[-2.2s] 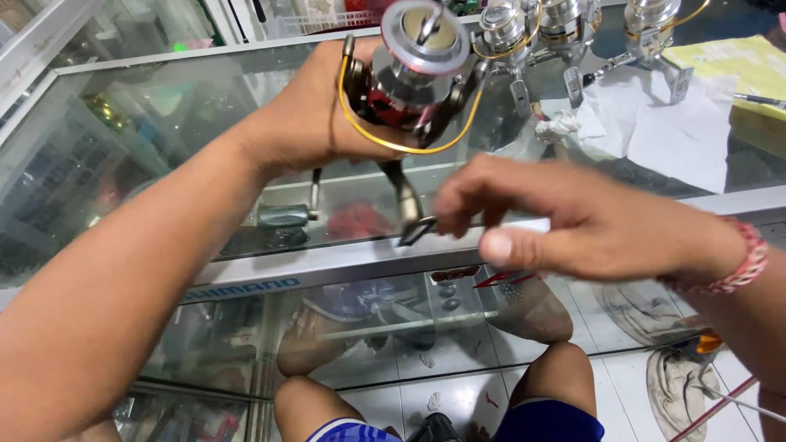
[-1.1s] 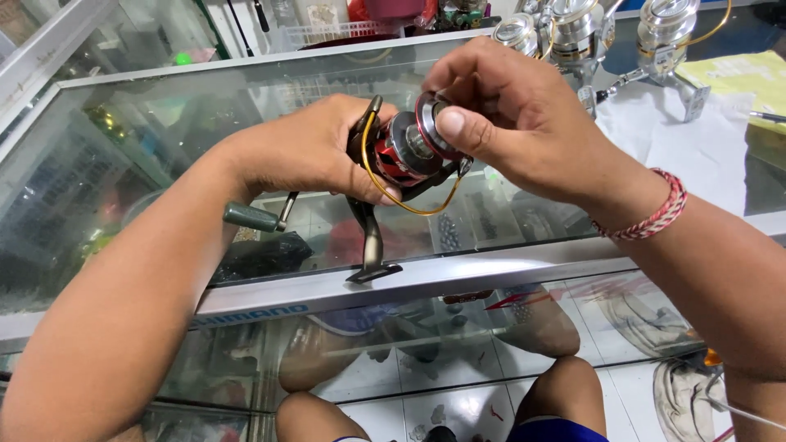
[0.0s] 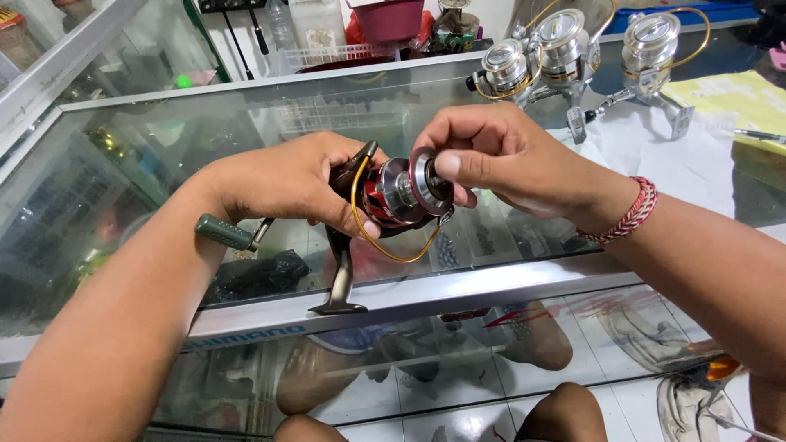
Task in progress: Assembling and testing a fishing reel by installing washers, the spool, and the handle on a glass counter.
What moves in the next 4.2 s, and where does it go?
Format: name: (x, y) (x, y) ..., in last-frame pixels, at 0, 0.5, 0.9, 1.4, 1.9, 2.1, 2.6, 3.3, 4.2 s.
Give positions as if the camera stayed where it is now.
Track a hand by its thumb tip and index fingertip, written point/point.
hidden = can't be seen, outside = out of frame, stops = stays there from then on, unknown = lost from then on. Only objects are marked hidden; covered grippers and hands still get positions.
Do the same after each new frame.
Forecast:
left hand: (375, 238)/(393, 203) (376, 238)/(389, 206) (374, 236)/(391, 210) (378, 236)/(369, 209) (381, 235)/(375, 209) (380, 236)/(382, 208) (380, 236)/(380, 208) (377, 235)/(379, 208) (378, 236)/(370, 211)
right hand: (437, 167)/(419, 168) (440, 160)/(418, 170) (435, 184)/(419, 169) (450, 160)/(420, 166) (445, 162)/(421, 164) (434, 151)/(420, 166) (432, 170)/(423, 166) (434, 154)/(422, 165) (445, 200)/(411, 161)

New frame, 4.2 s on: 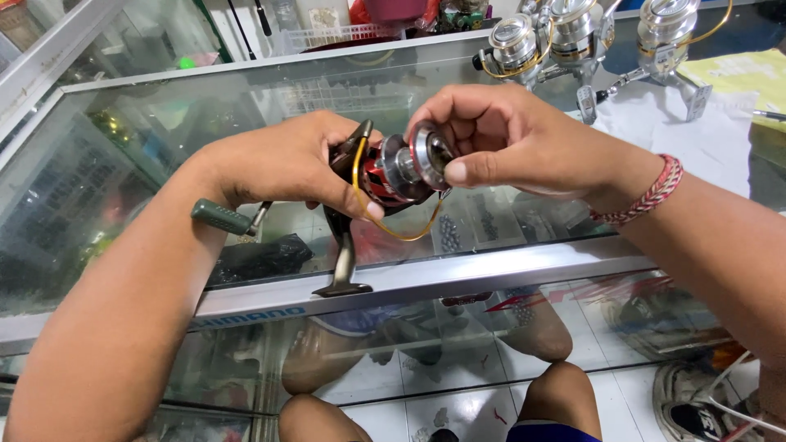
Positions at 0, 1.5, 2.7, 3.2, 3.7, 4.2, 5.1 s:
dark spinning reel body with gold bail: (352, 178) (357, 181) (356, 180) (351, 178) (354, 177) (352, 175) (357, 160)
red and silver spool with drag knob: (405, 165) (410, 168) (411, 165) (407, 162) (409, 160) (405, 155) (409, 132)
crank handle with dark green grip: (232, 219) (231, 220) (231, 220) (230, 222) (234, 219) (232, 223) (249, 229)
left hand: (378, 219)/(370, 193) (379, 220)/(375, 195) (376, 219)/(377, 197) (376, 219)/(373, 192) (375, 219)/(383, 197) (378, 212)/(374, 191) (394, 193)/(377, 171)
right hand: (446, 180)/(412, 141) (438, 146)/(422, 148) (442, 120)/(418, 147) (448, 152)/(398, 128) (541, 59)/(529, 95) (418, 198)/(394, 108) (390, 149)/(398, 87)

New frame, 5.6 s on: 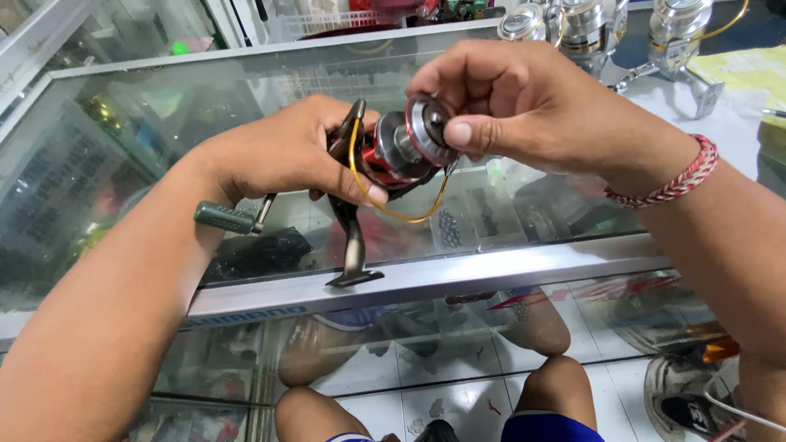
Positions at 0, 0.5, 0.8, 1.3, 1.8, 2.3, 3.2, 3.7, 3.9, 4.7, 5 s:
dark spinning reel body with gold bail: (354, 162) (356, 168) (355, 169) (351, 168) (351, 168) (354, 166) (378, 142) (382, 126) (382, 127) (365, 114) (316, 60)
red and silver spool with drag knob: (409, 140) (410, 150) (411, 150) (410, 151) (408, 149) (410, 147) (494, 163) (486, 163) stops
crank handle with dark green grip: (235, 219) (232, 215) (232, 215) (230, 215) (230, 215) (234, 216) (260, 220) (287, 226) (291, 230) (282, 222) (279, 190)
left hand: (382, 203)/(386, 173) (380, 210)/(380, 181) (379, 208)/(381, 182) (378, 208)/(375, 182) (379, 208)/(382, 181) (379, 206)/(373, 182) (389, 171)/(393, 127) (401, 156)/(400, 105) (404, 159)/(401, 113) (387, 142)/(379, 96) (345, 66)/(327, 36)
right hand: (444, 135)/(415, 99) (436, 149)/(415, 134) (441, 115)/(419, 131) (441, 111)/(415, 132) (454, 131)/(412, 135) (451, 117)/(415, 128) (473, 174)/(467, 139) (476, 80)/(472, 48) (426, 110)/(394, 65) (451, 18)/(433, 8) (434, 197)/(458, 204)

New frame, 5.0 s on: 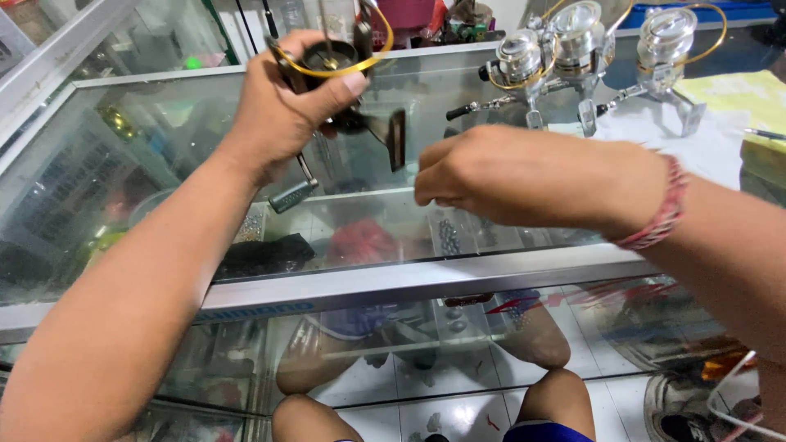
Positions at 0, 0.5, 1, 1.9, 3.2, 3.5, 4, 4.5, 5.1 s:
dark spinning reel body with gold bail: (334, 76) (318, 62) (324, 71) (388, 106) (387, 116) (392, 114) (389, 102) (380, 93) (382, 95)
crank handle with dark green grip: (295, 193) (286, 187) (266, 197) (320, 205) (327, 208) (331, 208) stops
left hand: (361, 81)/(345, 55) (343, 57)/(309, 38) (338, 71)/(324, 34) (398, 135)/(406, 92) (394, 140)/(402, 92) (400, 141)/(407, 91) (398, 128)/(404, 81) (390, 118)/(396, 68) (396, 119)/(394, 73)
right hand: (439, 202)/(461, 209) (438, 196)/(438, 214) (445, 180)/(424, 170) (422, 144)/(427, 144) (438, 160)/(427, 122) (435, 159)/(413, 112) (436, 138)/(419, 86) (424, 127)/(444, 130) (426, 119)/(443, 70)

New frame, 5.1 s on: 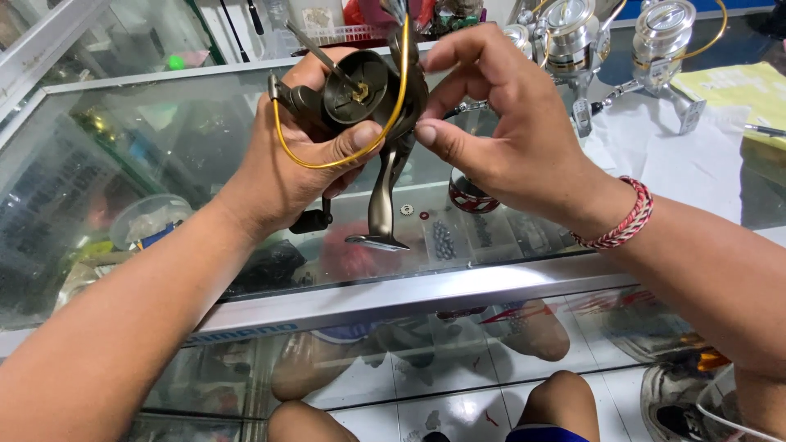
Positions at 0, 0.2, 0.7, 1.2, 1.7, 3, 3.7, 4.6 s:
right hand: (415, 125)/(433, 71) (415, 132)/(438, 38) (414, 135)/(435, 32) stops

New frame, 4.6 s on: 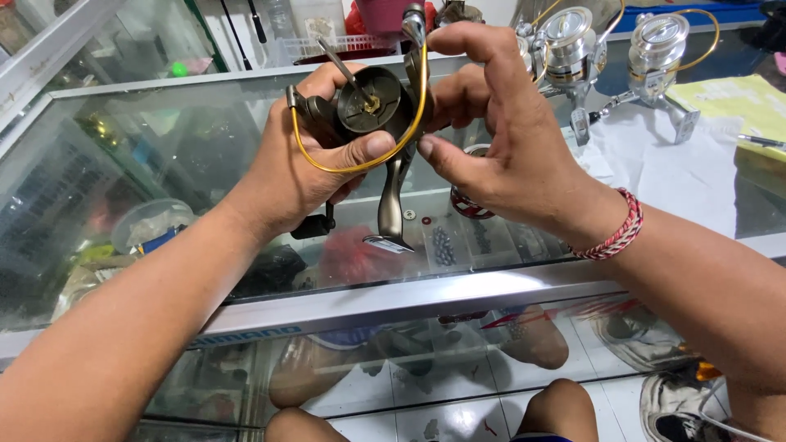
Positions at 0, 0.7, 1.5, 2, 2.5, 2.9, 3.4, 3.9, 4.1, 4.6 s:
dark spinning reel body with gold bail: (375, 110) (373, 110) (364, 100) (369, 106) (375, 110) (374, 109) (377, 114) (344, 86) (342, 85) (339, 82)
red and silver spool with drag knob: (470, 196) (470, 196) (476, 180) hidden hidden hidden hidden (517, 140) stops
crank handle with dark green grip: (314, 223) (314, 225) (310, 221) (310, 223) (312, 225) (313, 224) (313, 225) (294, 208) (295, 208) (302, 214)
small metal handle screw cap: hidden hidden hidden hidden hidden (425, 129) (426, 137) (410, 172) (411, 192) (413, 198)
left hand: (394, 138)/(383, 96) (393, 139)/(386, 92) (383, 129)/(365, 93) (390, 132)/(372, 103) (397, 139)/(382, 96) (396, 137)/(384, 89) (401, 143)/(379, 103) (369, 108)/(347, 74) (368, 104)/(342, 75) (370, 99)/(337, 80)
right hand: (418, 139)/(436, 47) (415, 136)/(435, 60) (436, 186)/(436, 145) (416, 136)/(434, 130) (411, 143)/(416, 126) (413, 145)/(426, 110) (412, 151)/(414, 125) (409, 185)/(407, 177) (420, 198)/(411, 188) (407, 220)/(380, 166)

